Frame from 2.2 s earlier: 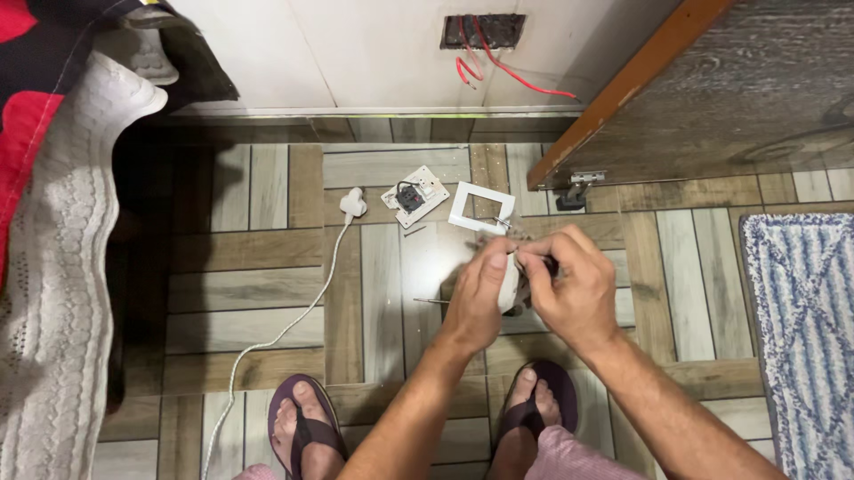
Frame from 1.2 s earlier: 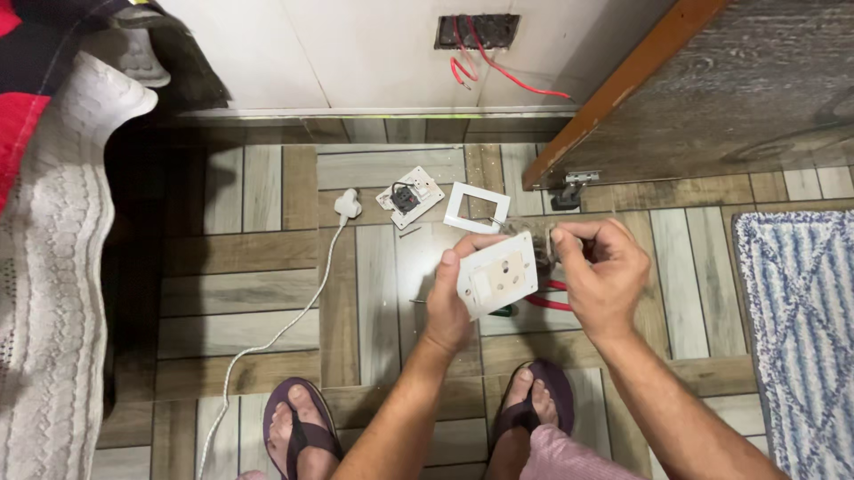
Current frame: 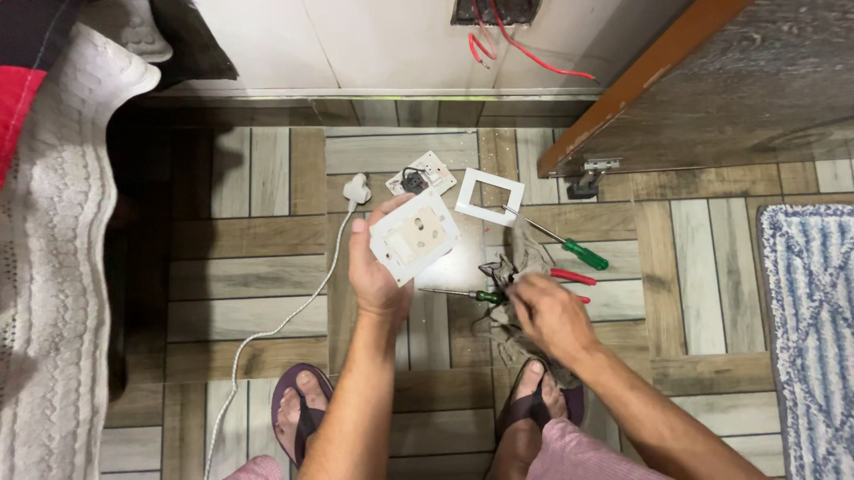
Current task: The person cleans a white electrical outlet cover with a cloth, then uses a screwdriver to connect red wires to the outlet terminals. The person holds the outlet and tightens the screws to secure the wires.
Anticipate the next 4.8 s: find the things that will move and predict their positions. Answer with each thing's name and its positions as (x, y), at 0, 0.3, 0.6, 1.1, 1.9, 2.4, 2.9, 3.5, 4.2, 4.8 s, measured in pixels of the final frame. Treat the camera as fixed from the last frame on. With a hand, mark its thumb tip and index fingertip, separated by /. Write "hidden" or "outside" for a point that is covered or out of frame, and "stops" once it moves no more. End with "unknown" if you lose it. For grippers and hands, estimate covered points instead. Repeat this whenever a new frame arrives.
white switch and socket outlet plate: (414, 236) (413, 241) (421, 238) (415, 229) (420, 226) (423, 222) (439, 218) (436, 220) (437, 220) (436, 228)
grey-brown cleaning rag: (523, 287) (485, 326) stops
dark green-handled screwdriver: (478, 295) (478, 295) (452, 290) (411, 288) hidden hidden hidden hidden hidden (443, 247)
left hand: (355, 217)/(409, 195) (353, 223)/(407, 199) (359, 223)/(415, 197) (346, 218)/(402, 186) (358, 219)/(405, 184) (362, 214)/(410, 180) (376, 213)/(423, 175) (374, 211)/(424, 172) (376, 216)/(423, 179) (379, 223)/(423, 186)
right hand: (518, 300)/(516, 294) (556, 245)/(554, 234) (490, 308)/(482, 291) (508, 289)/(504, 259) (495, 311)/(466, 261) (494, 310)/(463, 265) (504, 322)/(472, 272) (506, 317)/(477, 266) (507, 323)/(470, 279) (526, 294)/(504, 243)

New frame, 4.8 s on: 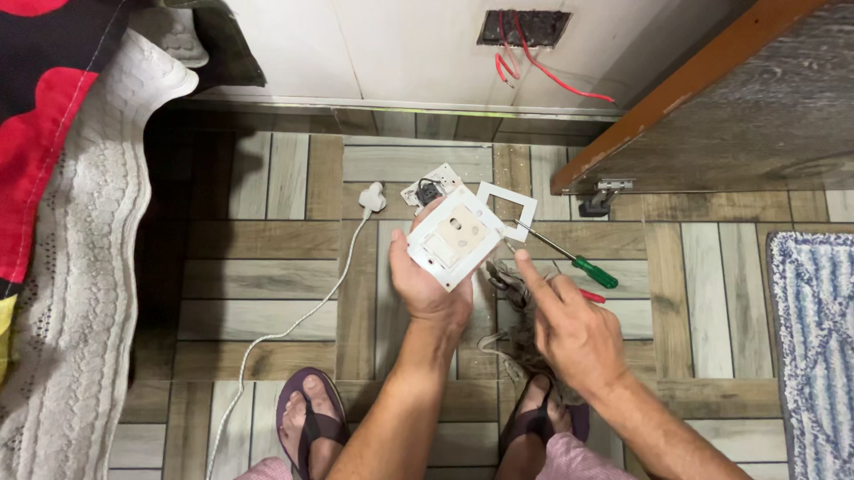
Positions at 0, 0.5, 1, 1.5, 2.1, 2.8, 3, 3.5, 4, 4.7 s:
white switch and socket outlet plate: (455, 237) (465, 241) (481, 250) (481, 255) (485, 254) (494, 260) (493, 257) stops
dark green-handled screwdriver: (511, 249) (514, 244) (518, 239) (511, 236) hidden hidden hidden hidden (494, 272) (510, 261)
left hand: (399, 230)/(445, 196) (405, 227)/(453, 196) (425, 224)/(479, 206) (423, 229)/(482, 215) (421, 233)/(486, 217) (437, 237)/(499, 227) (449, 240)/(500, 231) (458, 251)/(492, 223) (462, 252)/(488, 219) (469, 256)/(490, 219)
right hand: (543, 307)/(524, 255) (564, 299)/(550, 252) (554, 295)/(534, 245) (549, 292)/(528, 246) (531, 312)/(498, 264) (533, 311)/(504, 261) (544, 310)/(517, 258) (549, 312)/(519, 260) (548, 315)/(516, 266) (542, 319)/(516, 270)

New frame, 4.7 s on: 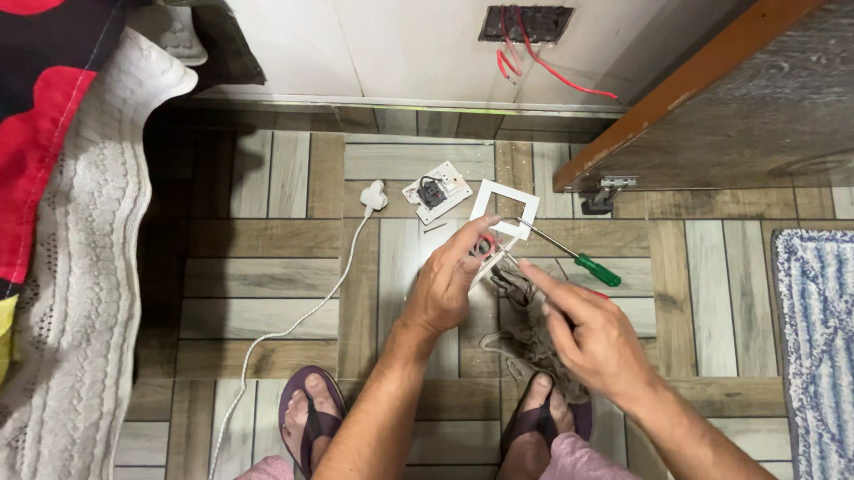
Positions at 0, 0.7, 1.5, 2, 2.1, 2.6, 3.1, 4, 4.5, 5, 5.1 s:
white switch and socket outlet plate: (490, 257) (490, 261) (497, 256) (465, 242) (467, 243) (474, 249) (478, 243) (488, 244) (496, 248) stops
dark green-handled screwdriver: (512, 259) hidden hidden hidden (524, 263) (496, 271) (490, 278) (522, 289) (518, 288) (511, 285) (511, 285)
left hand: (471, 254)/(492, 217) (435, 240)/(494, 223) (430, 224)/(498, 217) (395, 226)/(461, 204) (395, 226)/(462, 204) (403, 228)/(473, 209) (405, 228)/(472, 207) (416, 232)/(479, 207) (425, 238)/(488, 214) (429, 242)/(493, 218) (431, 243)/(496, 219)
right hand: (544, 317)/(519, 269) (549, 307)/(531, 257) (523, 335)/(491, 289) (539, 332)/(510, 285) (548, 323)/(526, 274) (533, 328)/(509, 278) (530, 336)/(505, 285) (540, 306)/(538, 304) (532, 298)/(517, 268) (527, 301)/(517, 281) (528, 301)/(517, 283)

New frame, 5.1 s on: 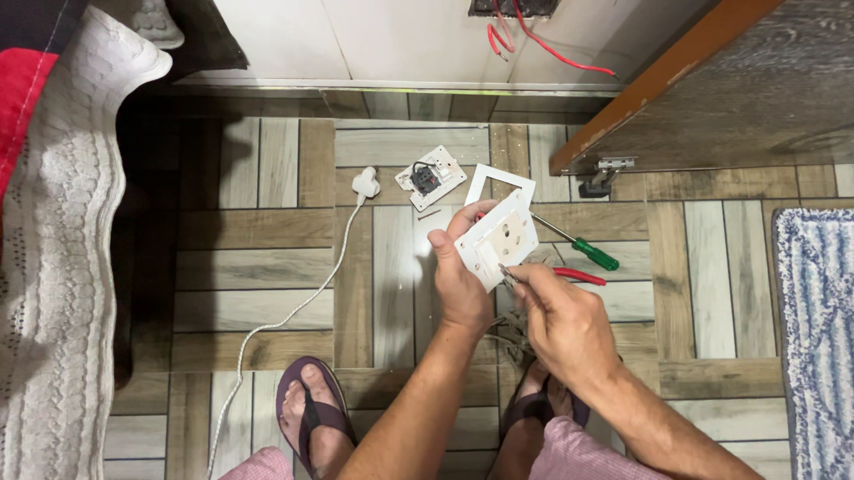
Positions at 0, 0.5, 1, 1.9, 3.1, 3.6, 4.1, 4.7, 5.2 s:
white switch and socket outlet plate: (496, 240) (494, 239) (495, 240) (502, 242) (491, 241) (488, 239) (490, 236) (491, 233) (487, 224)
dark green-handled screwdriver: (507, 273) (621, 355) (618, 357) (604, 336) hidden hidden hidden (619, 362) hidden
left hand: (425, 232)/(491, 206) (420, 231)/(489, 205) (426, 234)/(490, 206) (427, 234)/(503, 204) (481, 248)/(489, 210) (480, 245)/(487, 207) stops
right hand: (525, 290)/(514, 272) (535, 293)/(513, 260) (527, 295)/(510, 266) (513, 325)/(493, 276) (531, 310)/(501, 271) (529, 309)/(500, 271) (533, 306)/(502, 266) (541, 303)/(506, 264) (530, 296)/(500, 257)

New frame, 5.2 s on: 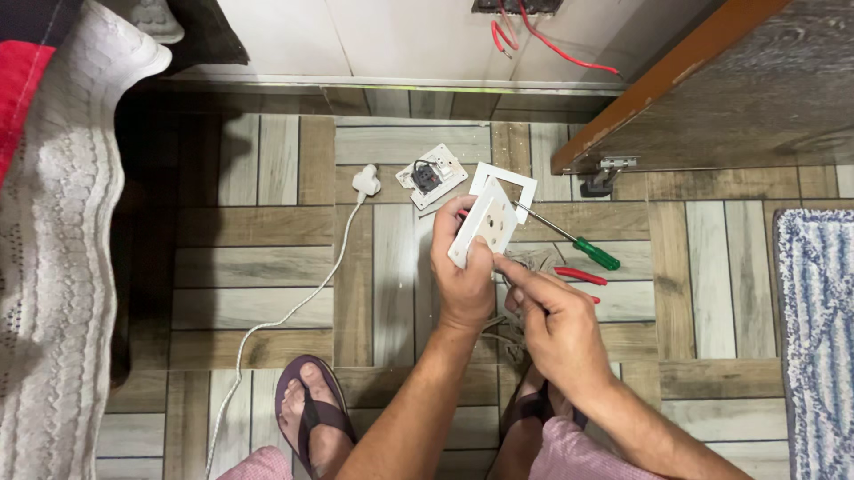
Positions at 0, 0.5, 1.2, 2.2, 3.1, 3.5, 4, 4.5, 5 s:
white switch and socket outlet plate: (486, 224) (486, 231) (483, 229) (455, 235) (447, 235) (444, 237) (450, 238) (464, 245) (481, 241)
grey-brown cleaning rag: (512, 313) (512, 313) (512, 313) (538, 333) (528, 287) (546, 301) (550, 272) (548, 269) (543, 260)
dark green-handled screwdriver: hidden hidden hidden hidden (571, 316) (595, 249) (607, 307) (613, 318) (557, 333)
left hand: (478, 241)/(474, 201) (477, 241)/(476, 206) (475, 236)/(478, 200) (440, 237)/(446, 203) (433, 238)/(438, 205) (428, 236)/(433, 203) (436, 239)/(444, 206) (451, 244)/(458, 213) (469, 245)/(474, 214)
right hand: (529, 296)/(499, 257) (525, 288)/(505, 251) (523, 302)/(493, 274) (516, 260)/(518, 250) (559, 244)/(557, 252) (579, 237)/(580, 225) (577, 242)/(577, 245) (584, 242)/(588, 253) (559, 256)/(552, 260)

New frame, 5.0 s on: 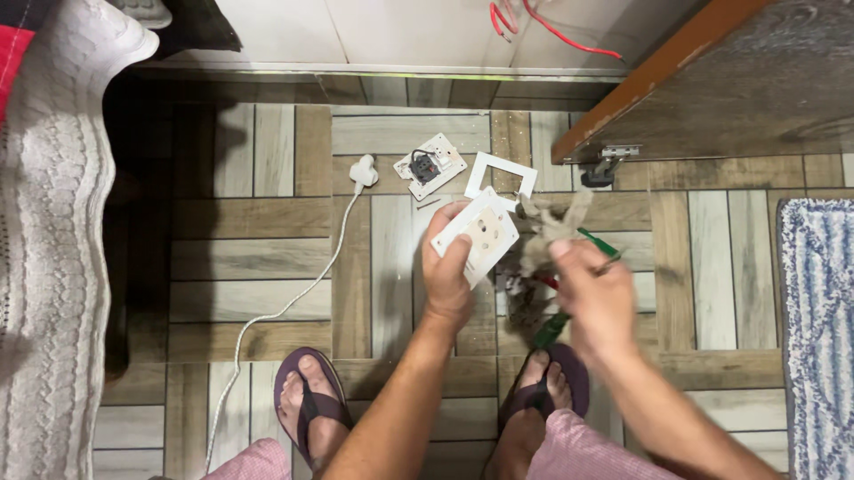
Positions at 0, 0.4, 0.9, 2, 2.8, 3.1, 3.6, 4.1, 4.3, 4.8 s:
white switch and socket outlet plate: (478, 235) (475, 218) (474, 212) (484, 222) (476, 232) (483, 239) (487, 246) (479, 253) (478, 266) (475, 263)
grey-brown cleaning rag: (540, 253) (508, 235) (515, 241) (518, 226) (509, 239) (517, 241) (512, 230) (507, 243) (496, 262) (496, 261)
dark green-handled screwdriver: (554, 327) (585, 315) (596, 326) (611, 323) (618, 333) (621, 330) (607, 332) (594, 333) (590, 350) (592, 353)
left hand: (466, 239)/(471, 207) (471, 227)/(473, 201) (472, 216)/(479, 186) (469, 225)/(480, 191) (465, 231)/(479, 194) (475, 234)/(489, 204) (481, 250)/(494, 221) (459, 257)/(476, 224) (470, 268)/(481, 241) (465, 263)/(476, 239)
right hand: (556, 250)/(550, 254) (505, 305)/(494, 261) (502, 317)/(498, 267) (514, 305)/(511, 236) (517, 300)/(509, 232) (516, 300)/(509, 231) (516, 301)/(506, 235) (505, 319)/(499, 264) (502, 328)/(498, 268) (502, 332)/(494, 267)

